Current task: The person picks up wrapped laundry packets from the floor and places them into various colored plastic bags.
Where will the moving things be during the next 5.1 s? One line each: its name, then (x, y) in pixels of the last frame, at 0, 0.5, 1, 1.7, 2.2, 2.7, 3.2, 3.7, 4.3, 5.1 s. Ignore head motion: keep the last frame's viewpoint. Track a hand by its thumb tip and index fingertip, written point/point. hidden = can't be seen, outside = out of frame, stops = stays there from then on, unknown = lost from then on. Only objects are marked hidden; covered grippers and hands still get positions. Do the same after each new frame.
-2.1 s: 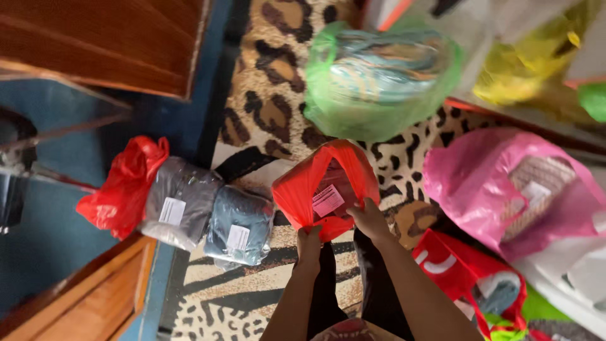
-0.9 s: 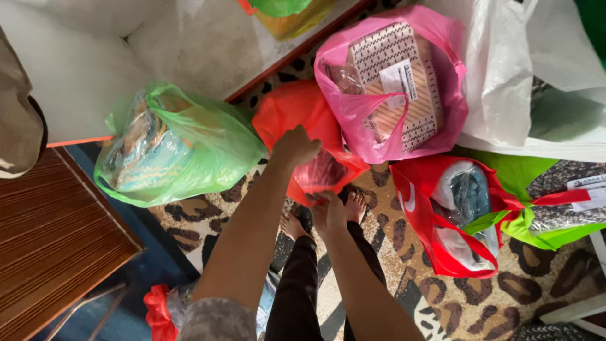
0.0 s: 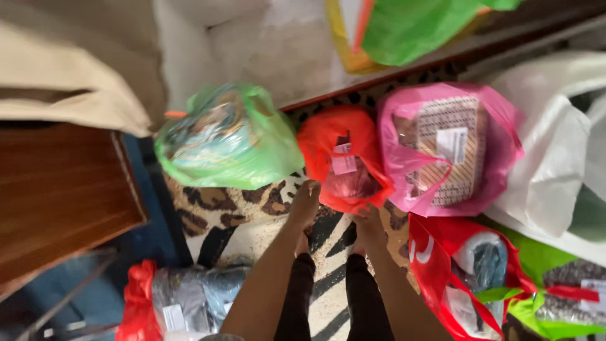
green plastic bag with laundry packet: (227, 138) (227, 138) (266, 144) (281, 149) (311, 151) (307, 154) (280, 172) stops
left hand: (321, 186)/(315, 180) (237, 155)/(250, 148) (208, 163)/(204, 164) (242, 131)/(241, 123) (299, 120)/(294, 119) (285, 119)/(275, 106) (283, 173)/(300, 170) (180, 310)/(181, 296) outside outside
right hand: (364, 209)/(365, 201) (286, 151)/(296, 139) (284, 131)/(289, 121) (309, 184)/(305, 186) (311, 204)/(312, 198) (328, 197)/(327, 195) (282, 199)/(284, 177) (201, 300)/(187, 276) outside outside

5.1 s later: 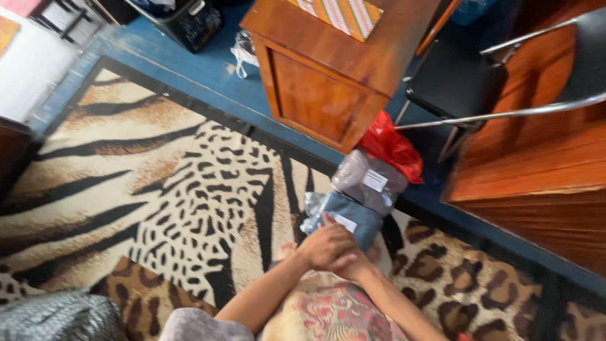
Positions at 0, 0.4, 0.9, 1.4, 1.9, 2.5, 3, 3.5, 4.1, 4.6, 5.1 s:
empty red plastic bag: (392, 147) (392, 147) (392, 147) (392, 147) (392, 147) (386, 139) (418, 133) (404, 189) (408, 232) (385, 225) (428, 185)
left hand: (351, 259)/(351, 248) (364, 210)/(371, 212) (350, 206)/(357, 208) (321, 205)/(321, 206) (387, 228)/(384, 228) (380, 237)/(377, 237) (387, 203)/(382, 202) (349, 199)/(331, 181) (352, 183)/(346, 187) (309, 204)/(310, 206) (364, 119)/(367, 125)
right hand: (321, 247)/(322, 216) (392, 229)/(387, 205) (419, 235)/(412, 237) (420, 235)/(416, 235) (413, 187)/(412, 186) (404, 184)/(405, 179) (416, 182)/(409, 177) (452, 219)/(429, 200) (460, 240)/(469, 224) (410, 293)/(416, 285) (455, 261)/(479, 252)

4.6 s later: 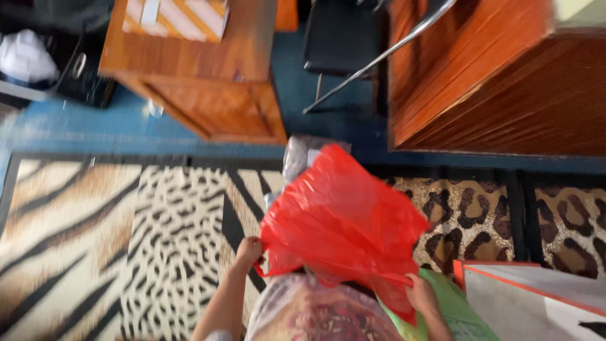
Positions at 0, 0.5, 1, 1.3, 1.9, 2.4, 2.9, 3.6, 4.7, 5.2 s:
empty red plastic bag: (341, 223) (337, 176) (335, 228) (344, 255) (328, 260) (317, 241) (308, 255) (273, 290) (271, 227) (271, 229)
left hand: (262, 238)/(266, 239) (253, 139)/(260, 142) (271, 183)/(271, 178) (313, 191)/(322, 175) (293, 189)/(298, 187) (277, 185)/(285, 167) (260, 207)/(279, 200) (200, 259)/(223, 233) (226, 228)/(224, 216) (253, 229)/(258, 224)
right hand: (401, 276)/(404, 264) (407, 231)/(422, 211) (369, 300)/(381, 285) (377, 316)/(394, 310) (386, 319)/(391, 311) (343, 315)/(375, 300) (328, 327)/(362, 316) (330, 335)/(351, 311) (308, 261)/(321, 245) (283, 237)/(281, 234)

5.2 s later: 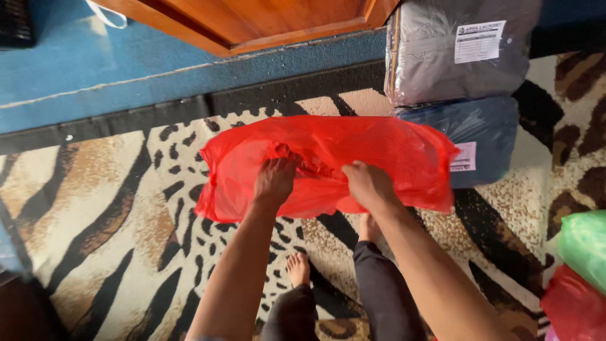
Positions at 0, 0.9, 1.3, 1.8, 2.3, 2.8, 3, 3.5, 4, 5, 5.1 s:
empty red plastic bag: (327, 166) (320, 178) (317, 197) (319, 184) (309, 189) (307, 189) (310, 189) (310, 190) (312, 185) stops
wrapped blue laundry packet: (469, 140) (469, 140) (469, 140) (469, 140) (469, 140) (469, 140) (442, 141) (443, 137) (450, 140) (443, 139) (444, 139)
left hand: (291, 170)/(297, 159) (299, 185)/(302, 173) (285, 198)/(288, 185) (276, 196)/(274, 159) (280, 216)/(274, 182) (301, 209)/(301, 187) (314, 206)/(313, 181) (322, 203)/(320, 179) (297, 188)/(294, 165) stops
right hand: (354, 177)/(347, 170) (334, 189)/(327, 178) (339, 210)/(337, 183) (354, 205)/(347, 167) (351, 190)/(338, 156) (419, 183)/(431, 177) (439, 172)/(441, 169) (438, 159)/(444, 159) (446, 160)/(449, 159) (442, 158)/(443, 158) (442, 158)/(443, 159)

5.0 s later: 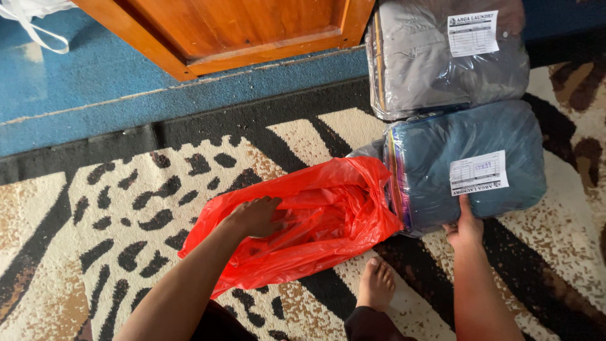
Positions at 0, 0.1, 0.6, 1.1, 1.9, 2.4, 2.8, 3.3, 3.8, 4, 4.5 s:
empty red plastic bag: (294, 224) (295, 224) (294, 221) (293, 219) (282, 218) (289, 218) (289, 220) (297, 219) (290, 220) (284, 219) (296, 235)
wrapped blue laundry packet: (466, 166) (466, 166) (466, 161) (464, 160) (465, 163) (481, 157) (480, 158) (487, 156) (509, 197) (488, 191) (485, 202)
left hand: (284, 227)/(278, 200) (285, 226)/(280, 199) (285, 223)/(280, 197) (284, 221)/(280, 195) (278, 218)/(274, 193) (281, 217)/(277, 191) (284, 217)/(278, 192) (282, 215)/(276, 193) (283, 217)/(278, 192) (282, 215)/(274, 192) (233, 208)/(232, 189)
right hand: (464, 195)/(463, 197) (464, 194)/(463, 198) (464, 191)/(459, 195) (474, 192)/(467, 191) (486, 188)/(470, 177) (491, 189)/(479, 176) (491, 189)/(478, 177) (499, 185)/(485, 173) (523, 234)/(509, 217) (491, 227)/(472, 227) (428, 112)/(413, 127)

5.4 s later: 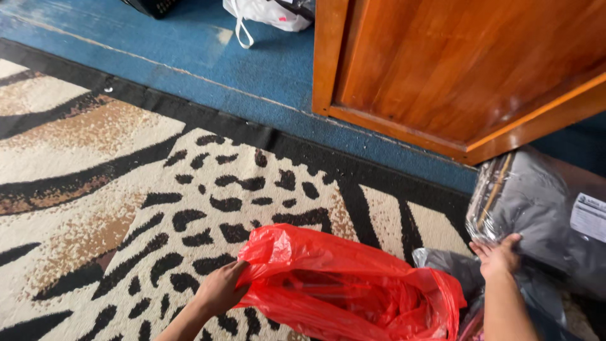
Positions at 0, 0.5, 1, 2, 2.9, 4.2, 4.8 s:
empty red plastic bag: (348, 289) (352, 293) (349, 289) (333, 300) (323, 258) stops
wrapped grey laundry packet: (540, 213) (538, 230) (526, 223) (404, 218) (403, 216) (382, 337) outside
left hand: (247, 286)/(247, 266) (258, 284)/(257, 264) (262, 283)/(258, 264) (235, 271)/(234, 254) (336, 194)/(326, 196) (309, 295)/(316, 301) (324, 319)/(325, 333)
right hand: (522, 229)/(494, 231) (473, 216)/(449, 227) (454, 239)/(432, 251) (321, 248)/(328, 267) (457, 240)/(444, 247) outside outside

